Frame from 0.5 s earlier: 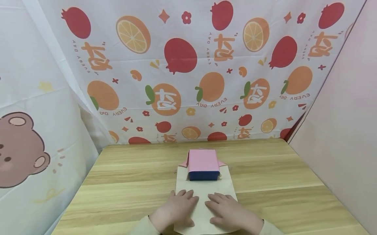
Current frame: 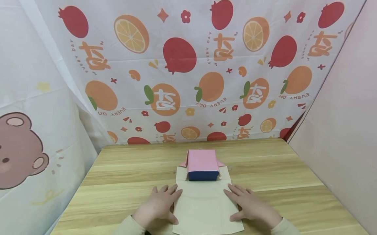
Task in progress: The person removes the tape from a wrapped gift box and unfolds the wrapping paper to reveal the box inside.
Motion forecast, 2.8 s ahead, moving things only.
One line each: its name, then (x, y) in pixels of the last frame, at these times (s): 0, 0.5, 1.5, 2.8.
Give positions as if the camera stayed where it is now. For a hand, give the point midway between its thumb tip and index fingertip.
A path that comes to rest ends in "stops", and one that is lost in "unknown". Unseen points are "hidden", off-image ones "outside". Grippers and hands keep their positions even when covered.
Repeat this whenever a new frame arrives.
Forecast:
left hand: (170, 208) (172, 207) (177, 175) (176, 156)
right hand: (216, 205) (215, 199) (211, 171) (206, 152)

